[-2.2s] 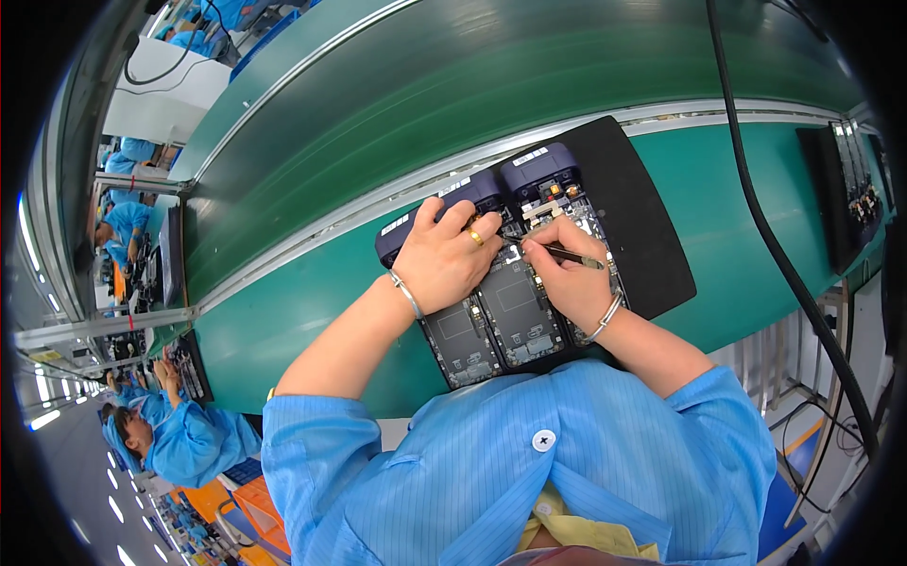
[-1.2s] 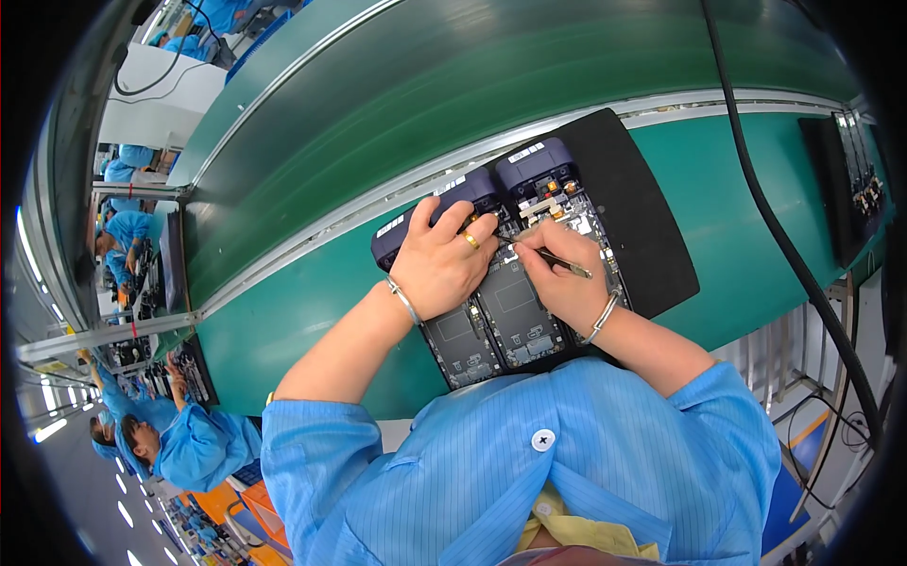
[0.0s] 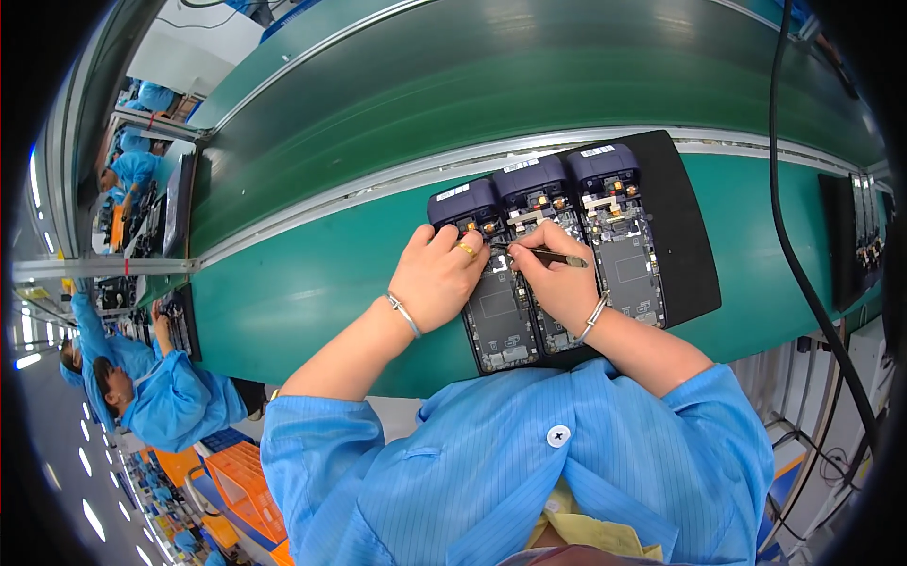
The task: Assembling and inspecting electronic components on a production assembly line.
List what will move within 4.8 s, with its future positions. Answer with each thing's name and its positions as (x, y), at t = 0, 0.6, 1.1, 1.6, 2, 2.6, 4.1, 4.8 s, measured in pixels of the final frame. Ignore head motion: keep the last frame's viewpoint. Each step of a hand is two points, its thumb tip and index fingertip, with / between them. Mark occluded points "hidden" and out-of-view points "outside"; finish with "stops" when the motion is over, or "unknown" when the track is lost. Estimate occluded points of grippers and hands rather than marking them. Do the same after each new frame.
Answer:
black metal tweezers: (541, 255) (540, 256) (541, 255) (540, 254) (541, 254) (532, 251) (771, 307) (698, 268)
black tray with three open electronic devices: (575, 252) (575, 252) (575, 252) (575, 252) (575, 252) (575, 252) (757, 238) (762, 237)
left hand: (468, 269)/(482, 251) (468, 269)/(484, 251) (464, 270)/(484, 251) (465, 269)/(484, 252) (465, 267)/(482, 251) (470, 264)/(479, 255) (675, 250)/(660, 216) (546, 178)/(546, 177)
right hand: (510, 250)/(521, 252) (509, 251)/(520, 252) (508, 249)/(519, 252) (510, 249)/(520, 250) (510, 249)/(521, 251) (506, 247)/(517, 252) (767, 271)/(767, 262) (694, 275)/(693, 256)

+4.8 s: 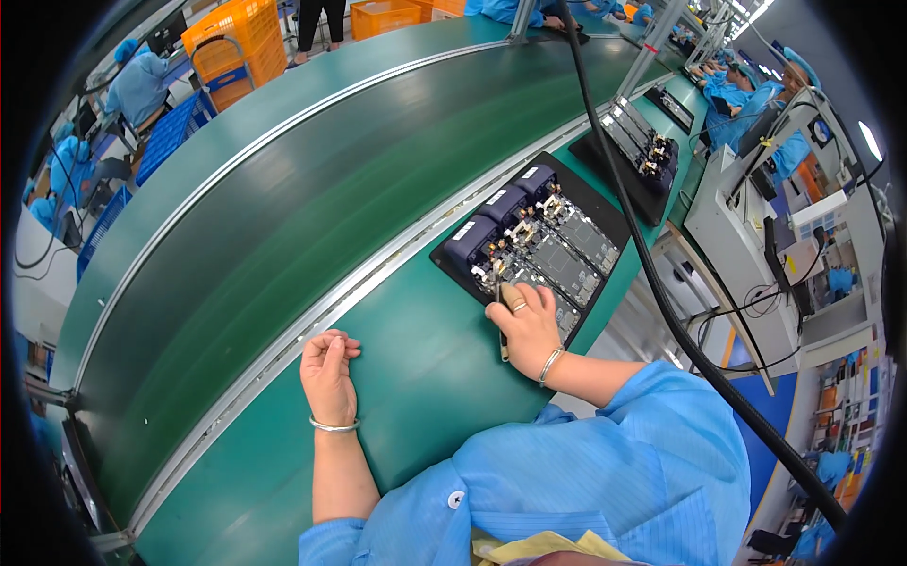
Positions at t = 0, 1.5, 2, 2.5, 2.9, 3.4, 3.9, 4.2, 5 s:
black metal tweezers: (502, 317) (536, 211) (450, 216) (457, 210) (458, 208) (457, 205) stops
black tray with three open electronic devices: (536, 252) (608, 177) stops
left hand: (336, 339)/(336, 338) (352, 333)/(358, 345) (365, 331)/(368, 351) (382, 334)/(372, 363) (385, 331)/(378, 346) (395, 337)/(388, 338) (391, 330)/(381, 363) (395, 329)/(383, 364) (393, 323)/(388, 356)
right hand: (503, 324)/(491, 312) (535, 203)/(541, 197) (447, 216)/(447, 209) (460, 214)/(455, 204) (453, 202)/(450, 198) (453, 197)/(454, 194) stops

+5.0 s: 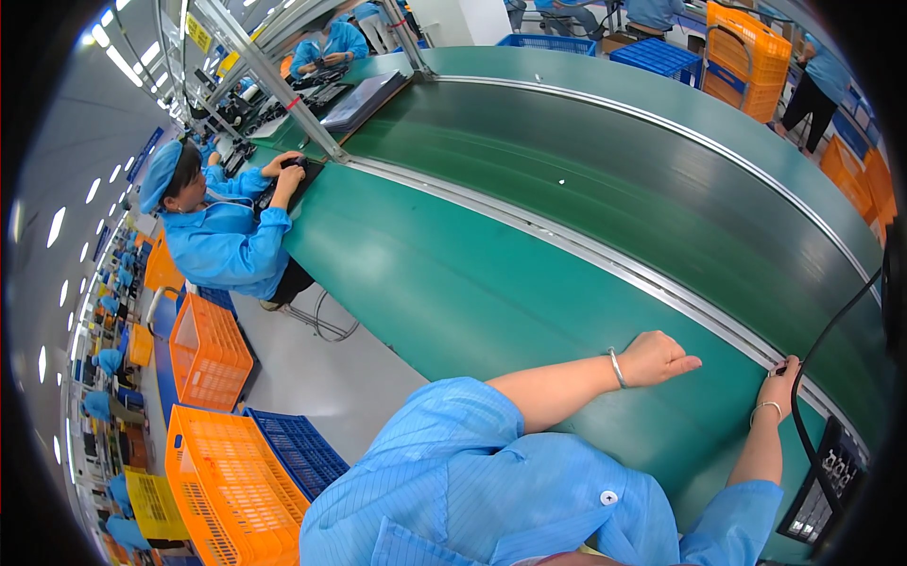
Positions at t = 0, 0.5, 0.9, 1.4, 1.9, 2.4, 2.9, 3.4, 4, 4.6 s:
left hand: (696, 364)/(662, 370) (697, 366)/(662, 371) (697, 365)/(662, 370) (695, 370)/(664, 374) (668, 354)/(640, 355) stops

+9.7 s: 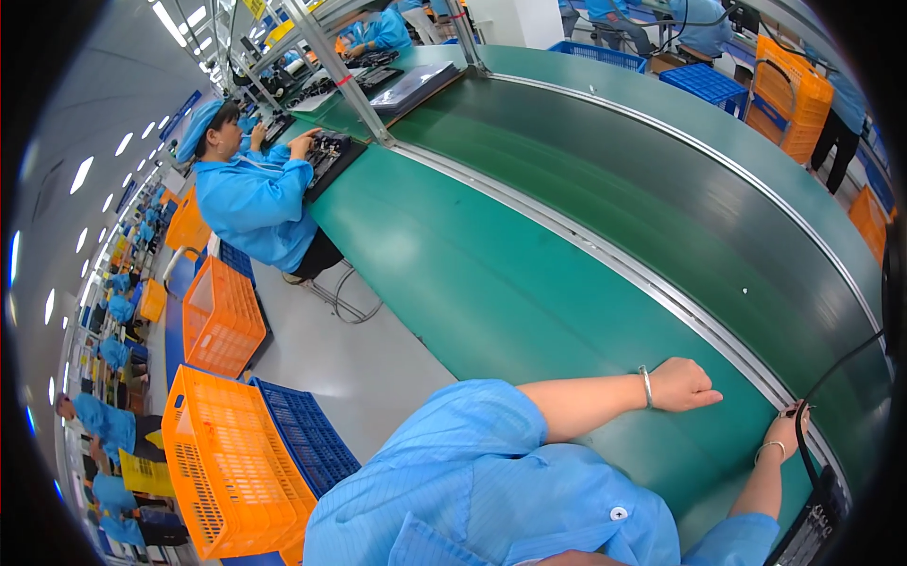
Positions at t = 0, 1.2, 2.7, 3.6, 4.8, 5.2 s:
black metal tweezers: hidden (741, 381) (623, 326) (630, 321) (766, 450) (768, 459)
black tray with three open electronic devices: (327, 158) (327, 158) (327, 158) (381, 205) (653, 384) (659, 398)
left hand: (716, 397)/(687, 398) (697, 381)/(671, 376) (723, 362)/(693, 353) (375, 274)/(354, 268) (686, 513)/(686, 503) (647, 351)/(651, 319)
right hand: (802, 404)/(794, 406) (734, 384)/(742, 381) (610, 322)/(611, 307) (618, 313)/(615, 303) (769, 435)/(778, 421) (764, 444)/(763, 440)

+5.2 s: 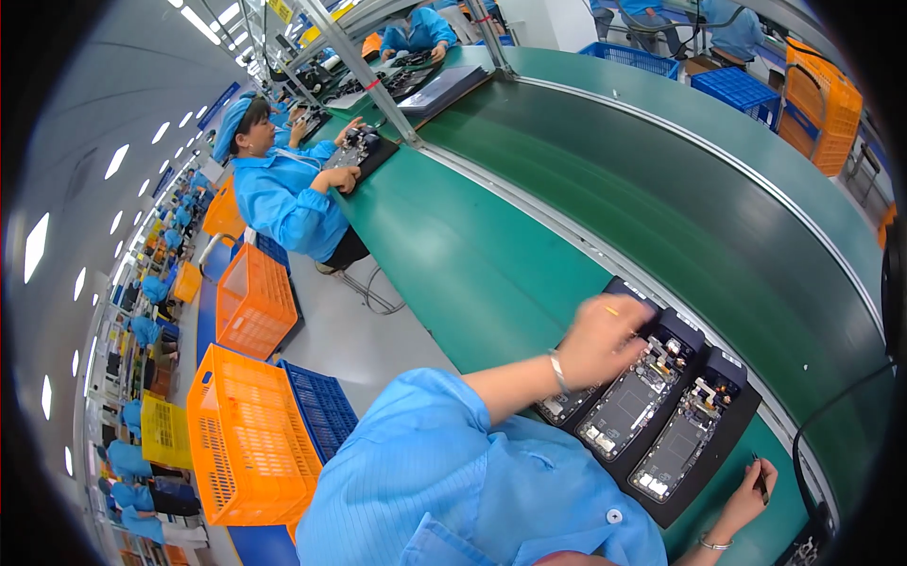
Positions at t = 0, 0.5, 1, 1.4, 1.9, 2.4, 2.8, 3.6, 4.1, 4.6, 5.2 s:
black metal tweezers: (761, 481) (739, 447) (737, 460) (736, 460) (717, 448) (714, 452) (709, 447) stops
left hand: (637, 354)/(643, 322) (568, 367)/(583, 330) (580, 349)/(594, 324) (683, 410)/(701, 406) (683, 404)/(700, 402) (684, 405)/(701, 404) (689, 400)/(704, 402) (681, 398)/(697, 403) stops
right hand: (759, 465)/(759, 461) (738, 432)/(744, 426) (737, 438)/(741, 437) (732, 433)/(736, 437) (712, 422)/(713, 428) (707, 425)/(711, 427) (700, 423)/(704, 424) (707, 422)/(709, 427) stops

